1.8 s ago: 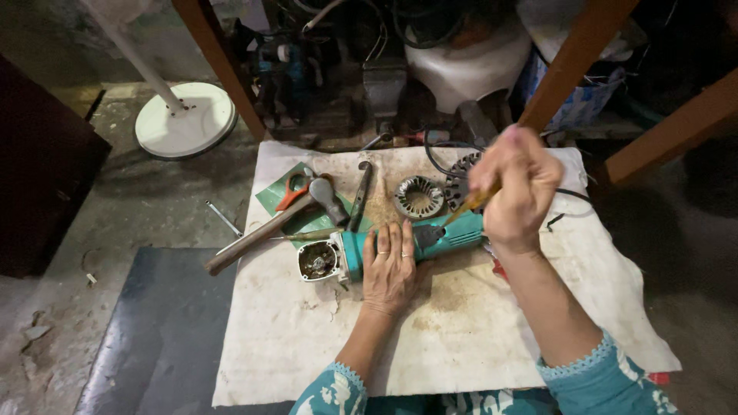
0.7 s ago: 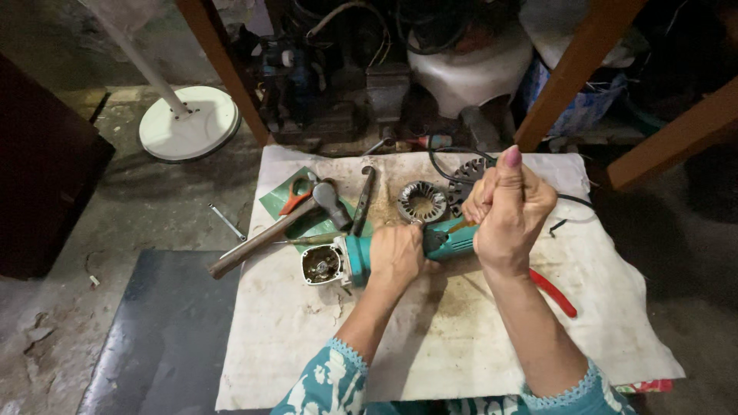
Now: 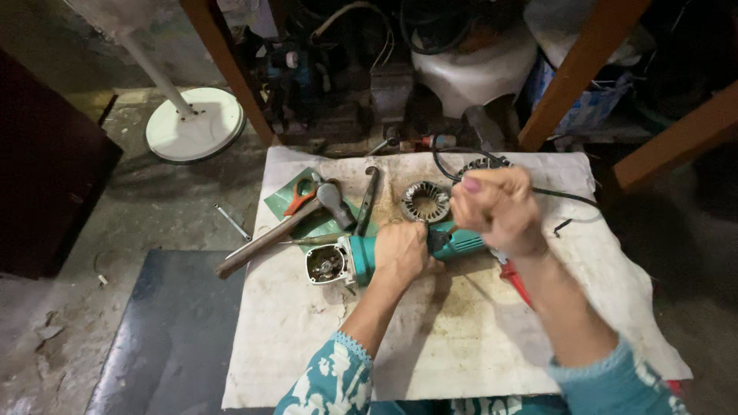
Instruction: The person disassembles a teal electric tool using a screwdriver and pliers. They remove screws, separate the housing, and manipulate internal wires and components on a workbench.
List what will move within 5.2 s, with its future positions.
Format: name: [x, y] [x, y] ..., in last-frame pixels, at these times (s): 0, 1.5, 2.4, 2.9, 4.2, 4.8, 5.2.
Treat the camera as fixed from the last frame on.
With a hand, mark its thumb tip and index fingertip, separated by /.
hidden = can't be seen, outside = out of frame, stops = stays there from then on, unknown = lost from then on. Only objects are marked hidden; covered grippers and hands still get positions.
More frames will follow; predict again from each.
teal angle grinder body: [377, 255] [382, 254] [375, 251] [375, 251] [376, 275] [383, 283] [378, 278]
yellow-handled screwdriver: [458, 225] [464, 221] [444, 215] [451, 212] [573, 259] [561, 280] [547, 253]
left hand: [442, 269]/[417, 247] [453, 236]/[454, 221] [439, 261]/[421, 241] [440, 265]/[419, 242] [429, 267]/[422, 245] [426, 270]/[426, 237] [426, 295]/[417, 254]
right hand: [473, 183]/[494, 220] [498, 145]/[481, 184] [491, 160]/[481, 200] [491, 155]/[485, 198] [648, 215]/[638, 257] [533, 253]/[532, 279] [491, 259]/[504, 249]

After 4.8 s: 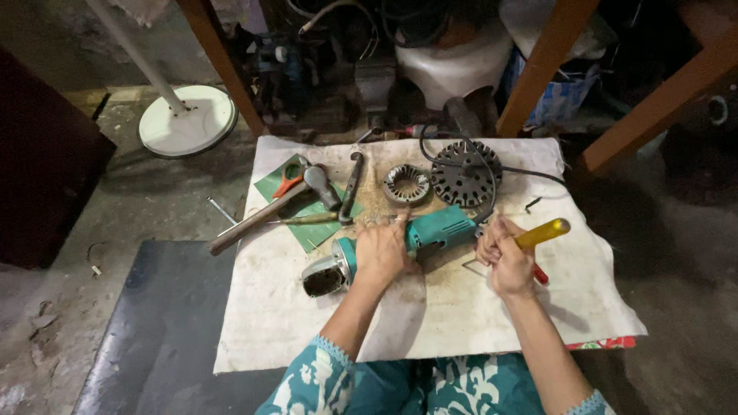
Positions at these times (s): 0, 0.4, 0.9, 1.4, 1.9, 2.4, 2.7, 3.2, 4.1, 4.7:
teal angle grinder body: [367, 256] [362, 252] [365, 241] [361, 231] [358, 228] [357, 229] [355, 233] [355, 232] [353, 229] [354, 226]
teal plastic rear housing cover: [444, 228] [442, 227] [443, 220] [434, 223] [434, 225] [435, 225] [432, 226] [435, 225] [452, 219] [467, 205]
yellow-handled screwdriver: [521, 242] [512, 221] [464, 256] [443, 269] stops
left hand: [406, 243]/[406, 213] [405, 265]/[398, 230] [397, 235]/[394, 224] [391, 232]/[394, 216] [388, 244]/[389, 223] [386, 243]/[386, 223] [389, 250]/[391, 215] [391, 252]/[391, 214] [384, 249]/[387, 208] [379, 248]/[381, 205]
right hand: [498, 220]/[498, 245] [463, 231]/[475, 221] [451, 265]/[466, 252] [432, 245]/[430, 200] [433, 247]/[436, 205] [438, 247]/[441, 206] [443, 249]/[437, 201] [450, 251]/[441, 205] [465, 238]/[457, 199] [470, 223]/[469, 184]

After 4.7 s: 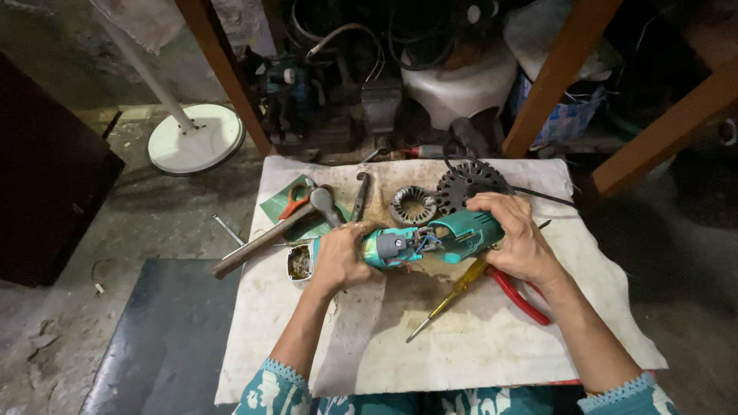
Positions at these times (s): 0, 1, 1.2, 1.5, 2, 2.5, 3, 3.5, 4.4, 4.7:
left hand: [381, 275]/[383, 230] [373, 270]/[379, 225] [373, 269]/[381, 225] [373, 266]/[382, 221] [383, 262]/[383, 226] [384, 265]/[382, 233] [393, 268]/[388, 235] [432, 274]/[426, 242] [424, 278]/[415, 284] [424, 275]/[416, 283]
right hand: [474, 249]/[473, 210] [477, 248]/[484, 214] [464, 262]/[483, 220] [430, 283]/[439, 264] [424, 259]/[436, 248] [441, 261]/[444, 263] [456, 238]/[462, 236] [453, 262]/[458, 262] [451, 240]/[455, 235] [439, 234]/[442, 229]

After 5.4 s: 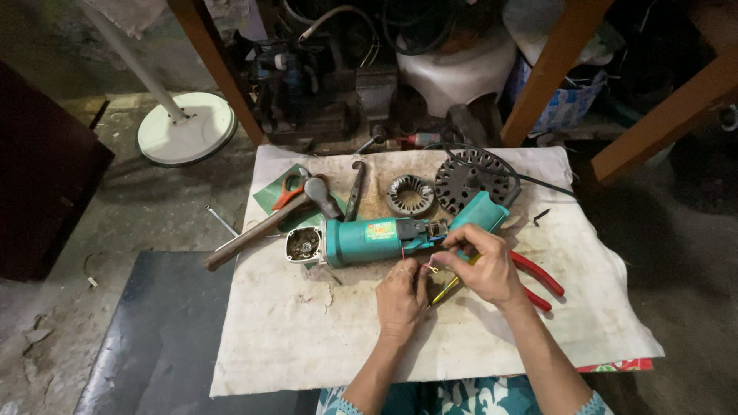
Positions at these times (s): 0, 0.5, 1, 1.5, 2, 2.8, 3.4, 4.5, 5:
teal angle grinder body: [362, 240] [362, 240] [362, 240] [368, 242] [359, 238] [345, 230] [359, 248] stops
teal plastic rear housing cover: [480, 217] [480, 217] [476, 218] [479, 218] [480, 216] [468, 199] [485, 232] [490, 244] [493, 217]
left hand: [424, 266]/[417, 273] [425, 266]/[417, 273] [439, 277]/[422, 267] [410, 262]/[398, 209] [405, 258]/[388, 213] [391, 246]/[369, 201] [410, 272]/[394, 227] [445, 257]/[451, 234] [449, 261]/[449, 252]
right hand: [438, 253]/[451, 244] [451, 239]/[453, 229] [500, 210]/[520, 204] [469, 218]/[500, 209] [478, 216]/[482, 202] [483, 179]/[481, 181] [499, 229]/[501, 202] [485, 235]/[485, 209] [492, 199]/[484, 192]

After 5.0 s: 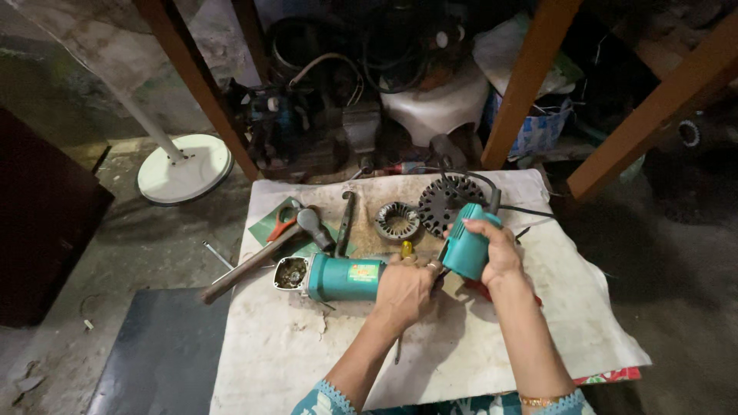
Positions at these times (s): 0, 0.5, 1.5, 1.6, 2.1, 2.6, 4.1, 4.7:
teal plastic rear housing cover: [470, 241] [493, 217] [502, 248] stops
left hand: [432, 285]/[432, 277] [437, 273]/[431, 267] [378, 307]/[371, 246] [374, 295]/[367, 245] [361, 280]/[361, 249] [360, 279]/[360, 247] [367, 280]/[360, 248] [385, 286]/[359, 247]
right hand: [468, 225]/[463, 219] [502, 193]/[499, 191] [468, 287]/[473, 280] [429, 316]/[432, 310] [420, 288]/[439, 270] [433, 263]/[433, 256] [431, 256]/[429, 248] [430, 266]/[427, 255]

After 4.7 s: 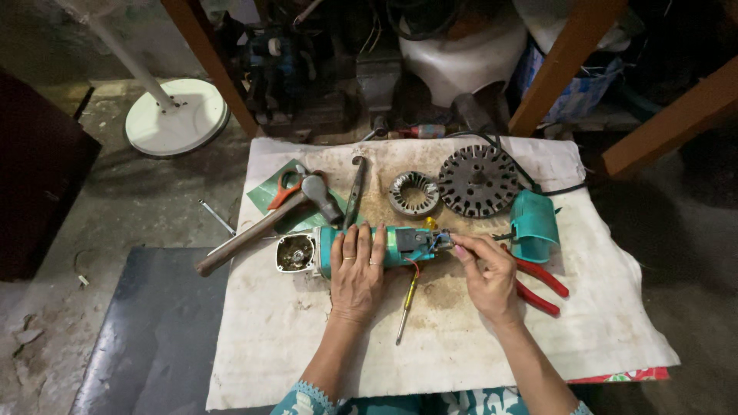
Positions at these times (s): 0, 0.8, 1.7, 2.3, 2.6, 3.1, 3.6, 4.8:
left hand: [404, 267]/[378, 223] [402, 270]/[378, 225] [404, 273]/[380, 224] [408, 278]/[393, 234] [415, 271]/[419, 251] [423, 262]/[415, 255] [402, 266]/[399, 265] [430, 231]/[427, 228]
right hand: [458, 249]/[455, 236] [452, 245]/[452, 237] [450, 253]/[453, 237] [446, 253]/[463, 231] [463, 248]/[476, 226] [464, 247]/[477, 226] [461, 245]/[473, 230] [463, 245]/[471, 229]

